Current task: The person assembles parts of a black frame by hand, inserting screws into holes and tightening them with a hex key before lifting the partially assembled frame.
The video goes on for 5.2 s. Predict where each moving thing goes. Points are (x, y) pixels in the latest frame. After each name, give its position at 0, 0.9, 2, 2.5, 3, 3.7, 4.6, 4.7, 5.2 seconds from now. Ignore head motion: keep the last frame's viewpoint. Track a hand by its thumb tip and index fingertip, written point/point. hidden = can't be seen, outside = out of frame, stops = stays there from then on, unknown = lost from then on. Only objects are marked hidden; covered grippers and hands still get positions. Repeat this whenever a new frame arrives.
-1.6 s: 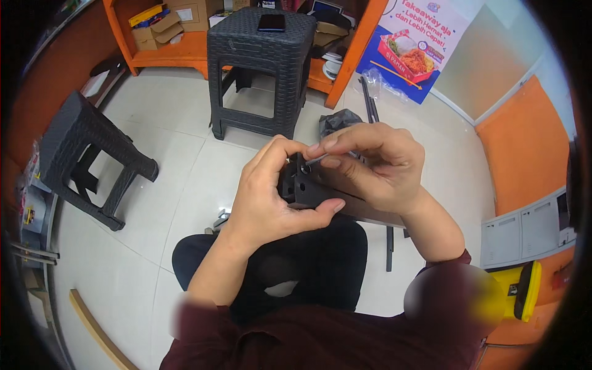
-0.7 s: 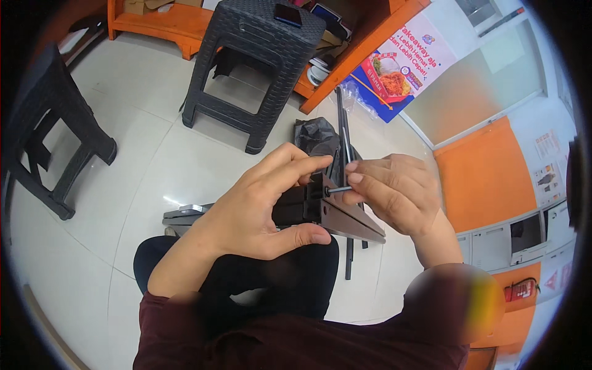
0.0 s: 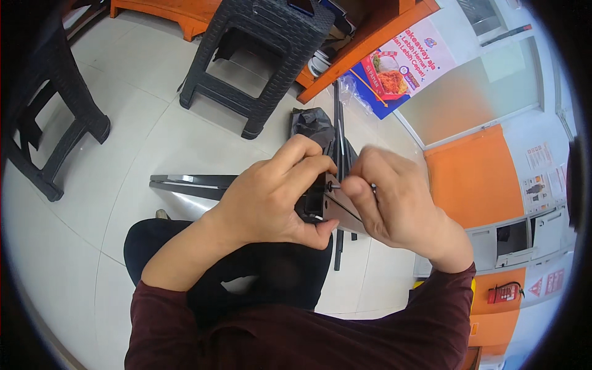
black metal frame: (333, 207) (338, 215) (332, 208) (330, 206) (326, 203) (321, 199) (315, 194) stops
silver hex key: (340, 187) (354, 200) (344, 188) (344, 186) (347, 177) (338, 174) (334, 168) (336, 165) (339, 174)
black screw: (329, 186) (335, 198) (327, 188) (326, 186) (324, 181) (320, 177) (313, 169) (314, 168) (311, 176)
left hand: (328, 220)/(327, 171) (326, 235)/(333, 183) (326, 227)/(324, 180) (327, 229)/(322, 175) (326, 230)/(339, 138) (337, 239)/(332, 123) (329, 247)/(312, 97) (330, 246)/(311, 94) (334, 246)/(319, 96)
right hand: (345, 186)/(355, 179) (369, 190)/(375, 178) (364, 198)/(359, 176) (359, 184)/(355, 164) (356, 182)/(368, 169) (353, 178)/(350, 157) stops

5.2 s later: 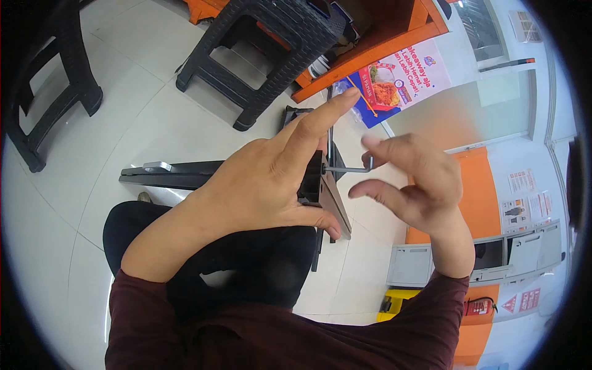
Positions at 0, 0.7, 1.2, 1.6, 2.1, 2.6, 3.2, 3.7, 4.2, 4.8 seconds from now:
black metal frame: (327, 191) (325, 186) (328, 191) (325, 192) (327, 195) (327, 191) (324, 197) (319, 187) (323, 171) (310, 146)
silver hex key: (352, 169) (341, 165) (341, 169) (335, 170) (342, 172) (349, 171) (338, 179) (318, 277) hidden hidden
black screw: (324, 168) (320, 165) (323, 170) (319, 171) (324, 173) (324, 169) (318, 176) (305, 159) (315, 135) (303, 86)
left hand: (335, 242)/(349, 92) (333, 233)/(343, 92) (335, 239)/(346, 92) (327, 237)/(343, 95) (290, 205)/(324, 146) (297, 200)/(327, 144) (293, 203)/(323, 159) (296, 189)/(320, 138) (317, 194)/(319, 111) (312, 116)/(302, 66)
right hand: (362, 177)/(367, 151) (354, 187)/(359, 158) (353, 169)/(359, 157) (348, 175)/(358, 166) (347, 182)/(360, 169) (351, 188)/(364, 161) (351, 176)/(366, 176) (324, 257)/(326, 258) (208, 174)/(210, 170) (265, 202)/(264, 193)

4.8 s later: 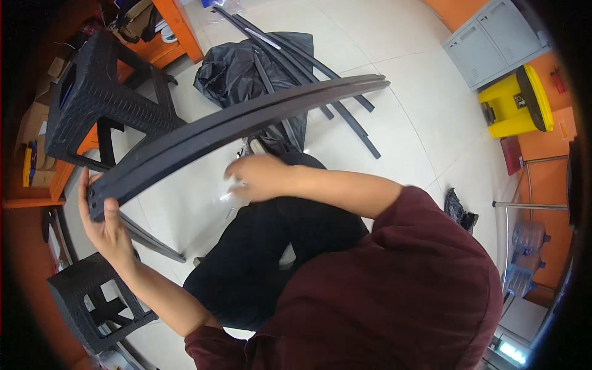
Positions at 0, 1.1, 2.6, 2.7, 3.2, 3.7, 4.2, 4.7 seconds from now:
black metal frame: (166, 155) (161, 122) (144, 165) (139, 172) (133, 190) (134, 216) (136, 228) (138, 238)
black screw: (92, 193) hidden (97, 190) (98, 195) (117, 198) (121, 217) (132, 228) (131, 228)
black screw: hidden hidden hidden hidden hidden (151, 229) (137, 245) (135, 249)
left hand: (110, 197)/(86, 171) (95, 152)/(83, 135) (131, 184)/(94, 164) (135, 189)/(94, 168) (165, 200)/(99, 171) (174, 226)/(88, 188) (183, 242)/(91, 201) (183, 243)/(88, 203)
right hand: (239, 186)/(235, 175) (295, 95)/(296, 97) (242, 139)/(238, 139) (234, 145)/(231, 142) (229, 147)/(226, 144) (163, 235)/(151, 234) (145, 244)/(135, 246) (149, 252)/(132, 258)

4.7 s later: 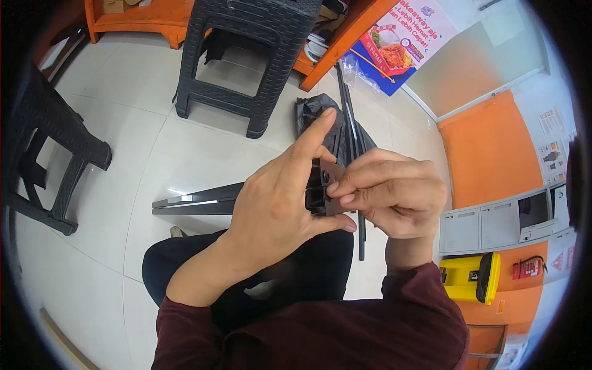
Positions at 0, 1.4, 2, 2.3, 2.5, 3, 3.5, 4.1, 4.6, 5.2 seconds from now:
black metal frame: (322, 189) (323, 188) (320, 176) (325, 172) (322, 171) (323, 173) (326, 174) (322, 171) (313, 176) (311, 187)
black screw: (326, 176) (334, 176) (332, 160) (332, 154) (333, 155) (333, 159) (332, 160) hidden hidden (309, 169)
black screw: (332, 197) (338, 199) (340, 178) (341, 170) (343, 172) (341, 181) (343, 181) (337, 169) (326, 176) (315, 189)
left hand: (349, 226)/(328, 112) (312, 208)/(326, 112) (310, 202)/(307, 120) (319, 202)/(304, 152) (319, 202)/(307, 150) (322, 208)/(307, 157) (319, 209)/(307, 159) (305, 211)/(301, 151) (293, 217)/(295, 156) (287, 223)/(298, 164)
right hand: (350, 213)/(348, 205) (341, 215)/(339, 190) (322, 210)/(327, 157) (327, 195)/(331, 149) (340, 185)/(340, 156) (346, 190)/(344, 175) (338, 202)/(342, 169) (328, 198)/(335, 156) (322, 203)/(329, 161) (322, 215)/(329, 178)

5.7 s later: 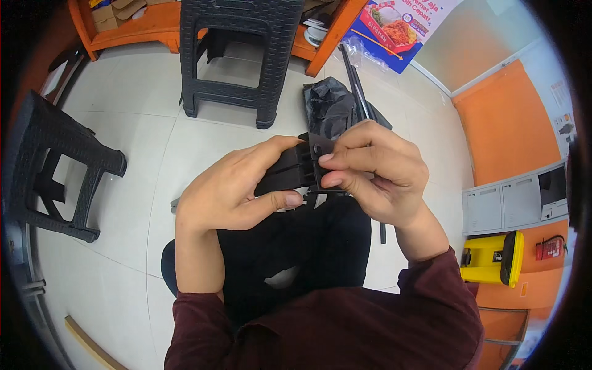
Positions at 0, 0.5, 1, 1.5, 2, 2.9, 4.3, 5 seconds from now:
black metal frame: (307, 165) (312, 162) (312, 161) (311, 160) (313, 158) (312, 157) (309, 151) (301, 158)
black screw: (324, 170) (328, 166) (328, 164) (328, 165) (327, 161) (328, 160) (325, 157) (308, 156)
left hand: (300, 206)/(301, 148) (302, 203)/(299, 143) (305, 200)/(300, 145) (304, 197)/(299, 142) (303, 199)/(298, 143) (311, 202)/(307, 117) (304, 199)/(308, 119) (299, 198)/(304, 117)
right hand: (323, 193)/(329, 163) (336, 177)/(338, 157) (319, 174)/(342, 160) (323, 173)/(343, 160) (324, 175)/(340, 162) (320, 168)/(342, 155) (319, 161)/(330, 152) (311, 165)/(336, 158)

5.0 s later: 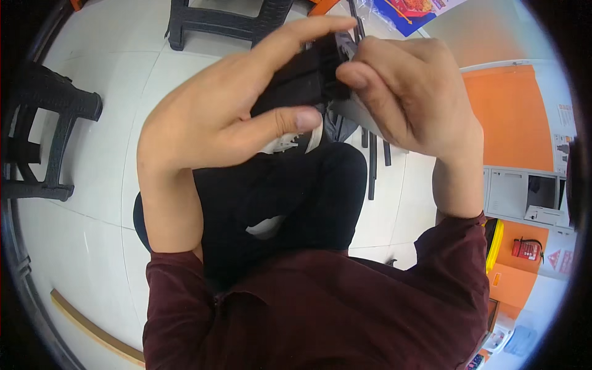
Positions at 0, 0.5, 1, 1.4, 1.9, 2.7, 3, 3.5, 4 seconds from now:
black metal frame: (326, 72) (346, 76) (360, 79) (352, 90) (340, 107) (323, 107) (341, 110) (347, 106) (304, 84)
silver hex key: hidden hidden hidden (401, 146) (374, 91) (379, 86) (381, 89) (383, 85) (382, 77)
black screw: hidden (312, 46) (322, 41) (314, 58) (316, 68) (316, 68) (314, 66) (312, 69) (308, 61)
black screw: (334, 72) (318, 71) (322, 65) (317, 83) (360, 94) (361, 93) (362, 93) (361, 96) (361, 89)
left hand: (316, 124)/(337, 24) (324, 148)/(318, 17) (355, 111)/(306, 21) (322, 116)/(319, 35) (320, 127)/(320, 46) (319, 126)/(319, 45) (322, 127)/(321, 43) (315, 128)/(315, 47) (313, 118)/(316, 40)
right hand: (335, 86)/(369, 82) (235, 150)/(230, 134) (230, 141)/(229, 140) (389, 149)/(397, 137) (381, 98)/(393, 84) (385, 111)/(406, 87) (394, 92)/(406, 70) (398, 86)/(396, 58) (383, 97)/(401, 68)

